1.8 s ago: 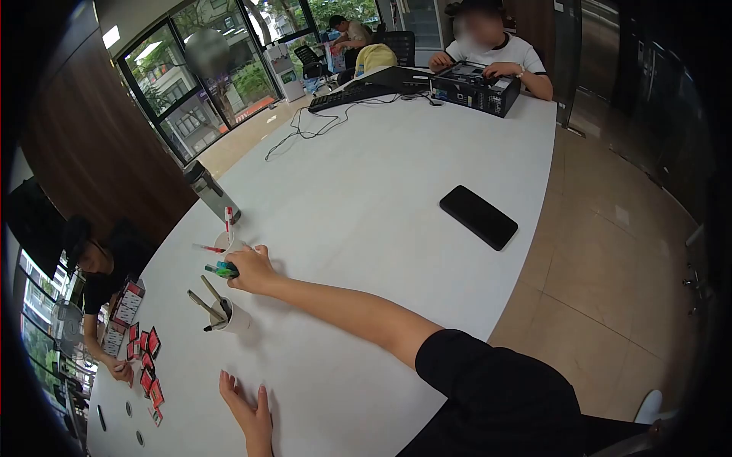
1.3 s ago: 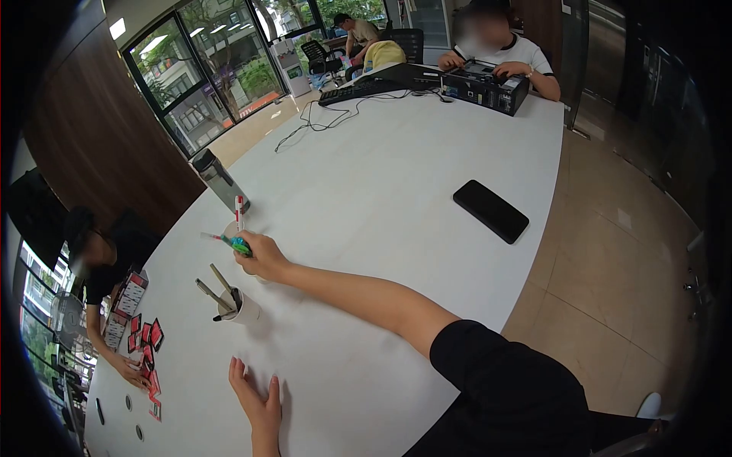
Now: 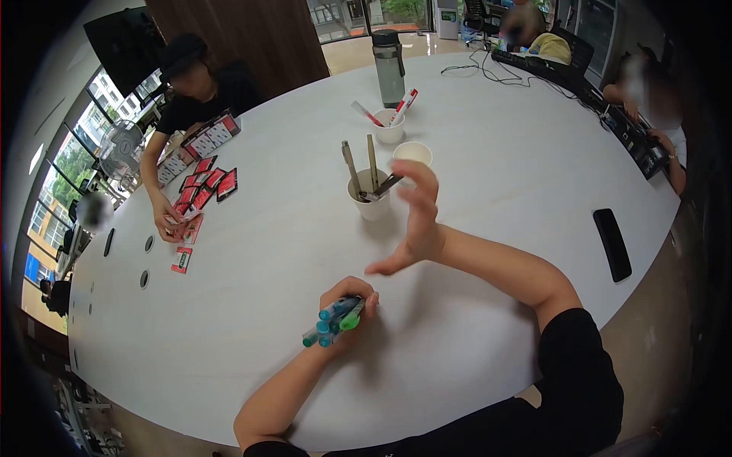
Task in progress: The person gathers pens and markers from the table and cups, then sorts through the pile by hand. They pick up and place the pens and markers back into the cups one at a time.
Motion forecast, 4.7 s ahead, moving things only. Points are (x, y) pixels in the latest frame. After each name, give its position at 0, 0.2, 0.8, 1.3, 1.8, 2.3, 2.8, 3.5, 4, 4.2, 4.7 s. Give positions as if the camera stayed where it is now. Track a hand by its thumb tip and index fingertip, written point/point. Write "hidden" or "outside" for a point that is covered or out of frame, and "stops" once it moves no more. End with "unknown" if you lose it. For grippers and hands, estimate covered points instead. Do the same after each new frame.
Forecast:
teal pen: (327, 314) (340, 293) (363, 290) (344, 290) (320, 303) (342, 297) hidden hidden hidden hidden hidden
green pen with bright green cap: (350, 320) (366, 293) (386, 292) (367, 285) (341, 307) (363, 296) (376, 281) (382, 276) (367, 265) (329, 257) (364, 245)
black marker: (387, 185) (387, 185) (362, 156) (380, 158) (344, 273) (358, 269) (376, 254) (375, 252) (363, 247) (336, 243) hidden
tan fineliner pen: (351, 169) (351, 169) (349, 173) (346, 178) (345, 241) (345, 282) hidden hidden hidden hidden hidden
tan fineliner pen: (373, 162) (373, 162) (367, 173) (359, 188) hidden hidden hidden hidden hidden hidden hidden
black pen with clip: (368, 197) (368, 197) (371, 157) (370, 193) (369, 231) (368, 268) hidden hidden hidden hidden hidden
clear red gel pen: (367, 114) (367, 114) (367, 114) (367, 114) (367, 114) (367, 114) (372, 109) (377, 103) (380, 82) (401, 125) hidden
white pen with red cap: (398, 111) (398, 111) (398, 111) (398, 111) (398, 111) (398, 111) hidden hidden (378, 79) (401, 125) (387, 304)
white pen with red grip: (406, 105) (406, 105) (406, 105) (406, 105) (406, 105) (406, 105) (396, 100) (384, 95) (384, 70) (420, 106) (410, 284)
left hand: (378, 296)/(370, 296) (379, 293)/(368, 293) (385, 294)/(374, 294) (369, 281)/(359, 282) (364, 286)/(353, 273) (376, 296)/(370, 289) (380, 300)/(373, 280) (382, 299)/(375, 274) (376, 284)/(370, 273) (357, 269)/(341, 266) (377, 290)/(364, 253)
right hand: (361, 263)/(395, 186) (350, 212)/(389, 135) (350, 168)/(361, 128) (354, 154)/(356, 130) (323, 278)/(310, 266) (340, 216)/(330, 196) (366, 109)/(405, 65) (373, 118)/(384, 85) (374, 80)/(380, 76) (404, 117)/(392, 110) (378, 313)/(364, 253)

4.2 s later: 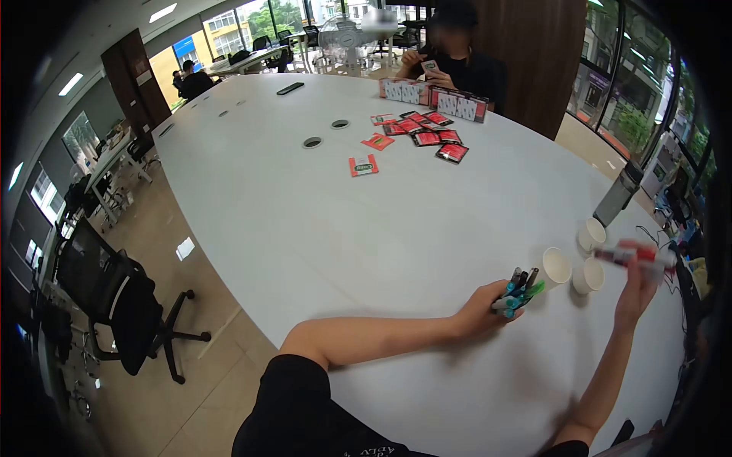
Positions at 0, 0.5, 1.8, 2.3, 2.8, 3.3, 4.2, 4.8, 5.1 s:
teal pen: hidden hidden hidden (536, 306) (530, 303) (523, 281) hidden hidden hidden
light blue pen: hidden hidden hidden (517, 298) hidden hidden hidden hidden (515, 320)
green pen with bright green cap: (533, 290) (557, 303) (505, 338) (508, 328) (496, 339) hidden hidden hidden hidden
black marker: (520, 281) hidden (512, 317) (521, 292) (537, 286) (525, 273) (499, 296) hidden hidden
white pen with red cap: (635, 262) (518, 351) (507, 352) (503, 343) (491, 372) (514, 381) (506, 358) (478, 345) (478, 347)
white pen with red grip: (640, 256) (528, 353) hidden (513, 337) (492, 357) hidden hidden hidden hidden
clear green pen: hidden hidden (517, 311) (538, 303) hidden hidden hidden hidden hidden
left hand: (521, 312)/(513, 299) (514, 336)/(532, 305) (484, 262)/(491, 245) (479, 257)/(490, 251) (515, 299)/(518, 275) (505, 391)/(534, 334) (494, 364)/(515, 316) (497, 346)/(521, 298) (499, 338)/(522, 297)
right hand: (635, 256)/(633, 245) (504, 352)/(534, 306) (514, 348)/(525, 299) (502, 354)/(533, 294) (490, 368)/(510, 307) (524, 316)/(547, 276) (523, 377)/(527, 313) (522, 336)/(531, 300) (520, 333)/(535, 297)

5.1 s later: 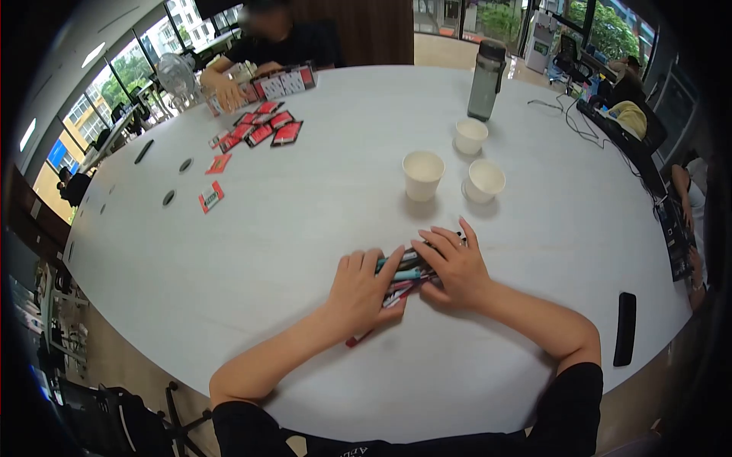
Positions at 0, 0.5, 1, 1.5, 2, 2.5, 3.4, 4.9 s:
teal pen: hidden (406, 259) (400, 243) (400, 245) (404, 235) (388, 245) (381, 237) (376, 213)
light blue pen: (407, 275) (396, 271) (375, 254) (383, 251) hidden hidden (363, 256) (376, 226)
green pen with bright green cap: hidden hidden (382, 321) (389, 313) (400, 330) (406, 304) (400, 301) (411, 267)
tan fineliner pen: hidden hidden (397, 257) hidden hidden hidden (403, 259) (398, 228)
black pen with clip: hidden hidden (481, 264) (481, 265) (479, 260) (489, 261) (490, 262) (422, 314)
clear red gel pen: hidden (414, 288) (389, 276) (394, 275) hidden hidden (402, 279) (401, 243)
white pen with red grip: hidden hidden (364, 306) (365, 312) hidden hidden hidden (384, 262)
clear green pen: hidden (311, 354) (311, 354) (311, 354) (311, 354) (311, 354) (373, 322) (383, 272)
left hand: (401, 302)/(400, 249) (387, 308)/(390, 265) (392, 292)/(394, 277) (395, 285)/(377, 254) (403, 300)/(394, 245) (342, 382)/(395, 297) (385, 359)/(393, 275) (394, 290)/(364, 224)
right hand: (425, 283)/(417, 241) (419, 295)/(412, 237) (411, 304)/(405, 251) (412, 287)/(415, 234) (408, 329)/(383, 302) (413, 283)/(399, 253) (419, 270)/(423, 236) (401, 305)/(407, 248)

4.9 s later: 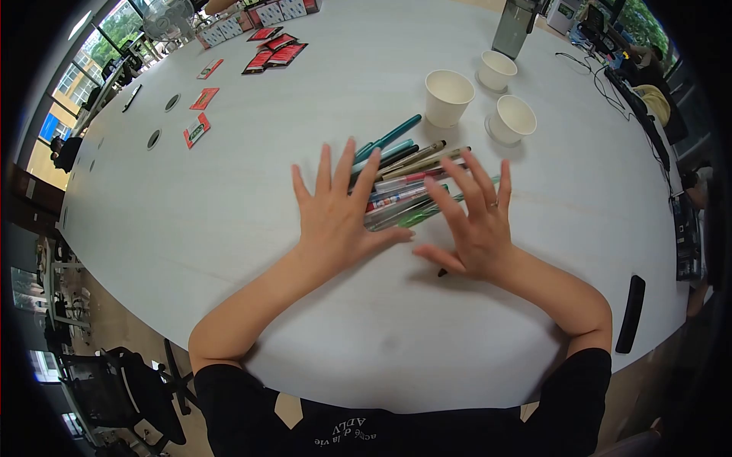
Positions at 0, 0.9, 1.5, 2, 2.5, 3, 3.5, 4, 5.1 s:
teal pen: (387, 138) (392, 130) (374, 126) stops
light blue pen: (387, 154) (394, 148) (395, 153) (398, 144) (391, 145) stops
green pen with bright green cap: (432, 209) (430, 212) (426, 218) (444, 230) stops
black marker: (391, 160) (407, 153) (401, 159) (403, 150) (392, 149) (392, 149) (395, 154) (414, 178) (518, 168)
tan fineliner pen: (414, 159) (411, 163) (416, 170) (409, 165) (413, 166) (424, 179) (435, 203) (433, 202) (518, 184)
tan fineliner pen: (426, 165) (418, 169) (423, 170) (426, 171) (432, 173) (442, 181) (455, 209) (455, 209) (516, 179)
black pen with clip: (444, 272) (447, 237) stops
clear red gel pen: (417, 177) (418, 177) (423, 179) (432, 177) stops
white pen with red cap: hidden hidden hidden (399, 218) (387, 222) stops
white pen with red grip: (395, 199) hidden hidden hidden hidden (380, 216) stops
clear green pen: (403, 215) (410, 216) (412, 217) (413, 232) stops
left hand: (403, 234)/(371, 151) (401, 231)/(376, 154) (400, 232)/(383, 165) (383, 196)/(366, 150) (366, 175)/(353, 142) (354, 162)/(347, 137) (362, 179)/(355, 165) (364, 179)/(363, 176) (407, 282)/(392, 250)
right hand: (412, 253)/(425, 183) (448, 185)/(443, 157) (456, 184)/(447, 161) (453, 183)/(448, 159) (447, 185)/(448, 163) (445, 191)/(456, 176) (446, 191)/(460, 183) (454, 189)/(448, 163) (476, 155)/(469, 159)

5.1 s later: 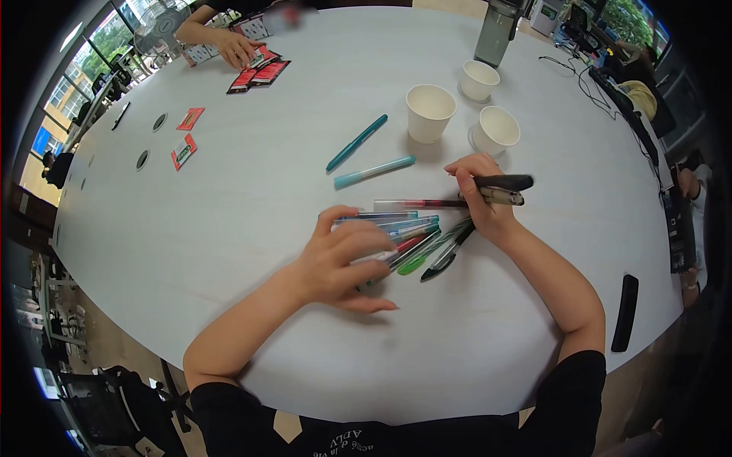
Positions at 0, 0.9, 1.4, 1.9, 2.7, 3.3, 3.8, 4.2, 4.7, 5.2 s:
black marker: (501, 182) (414, 244) (413, 303) (441, 370) (369, 323) (459, 244) (518, 101) (518, 113) (482, 115) (485, 108)
tan fineliner pen: (501, 199) (431, 248) (438, 304) (421, 366) (399, 316) (484, 236) (536, 109) (522, 103) (517, 129) (520, 126)
tan fineliner pen: (499, 193) (450, 247) (454, 297) (459, 372) (447, 308) (499, 251) (541, 104) (513, 106) (515, 113) (518, 121)
black pen with clip: (447, 254) (423, 274) (405, 288) hidden hidden hidden (535, 88) (537, 105) (522, 129) (514, 129)
left hand: (393, 301)/(376, 272) (401, 272)/(398, 257) (401, 296)/(392, 275) (434, 357)/(460, 341) (427, 326)/(438, 282) (427, 330)/(416, 233) (433, 316)/(430, 233) (432, 310)/(429, 232) (428, 303)/(430, 229) (428, 310)/(431, 234)
right hand: (458, 172)/(452, 176) (428, 215)/(436, 215) (423, 277)/(445, 260) (409, 356)/(388, 341) (401, 326)/(393, 310) (430, 254)/(436, 248) (504, 93)/(500, 98) (502, 99)/(502, 100) (484, 124)/(513, 91) (507, 123)/(516, 91)

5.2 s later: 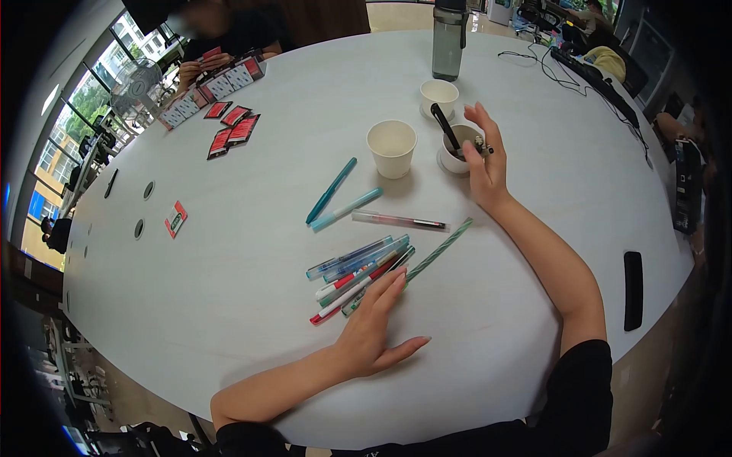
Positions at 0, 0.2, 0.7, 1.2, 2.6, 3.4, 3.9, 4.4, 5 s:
tan fineliner pen: (479, 144) (477, 145) (481, 124) (447, 124) stops
clear red gel pen: (399, 221) (399, 221) (399, 221) (399, 221) (374, 228) (386, 241) (357, 300) (366, 299) (364, 288)
white pen with red cap: (345, 298) (345, 298) (345, 298) (345, 298) (345, 298) (345, 298) (345, 298) (351, 282) (358, 270)
white pen with red grip: (349, 279) (349, 279) (349, 279) (349, 279) (349, 279) (377, 252) (355, 306) (346, 292) (357, 274)
left hand: (421, 338)/(405, 273) (421, 338)/(405, 274) (417, 332)/(407, 273) (419, 328)/(422, 291) (419, 335)/(419, 303) (423, 333)/(414, 292) (422, 352)/(438, 334) (422, 348)/(435, 331) (420, 339)/(424, 316)
right hand: (468, 142)/(471, 106) (505, 125)/(486, 99) (494, 116)/(469, 109) (484, 113)/(486, 110) (416, 236)/(411, 227) (423, 229)/(422, 223) (405, 267)/(394, 266) (401, 278)/(398, 264) (414, 276)/(407, 265)

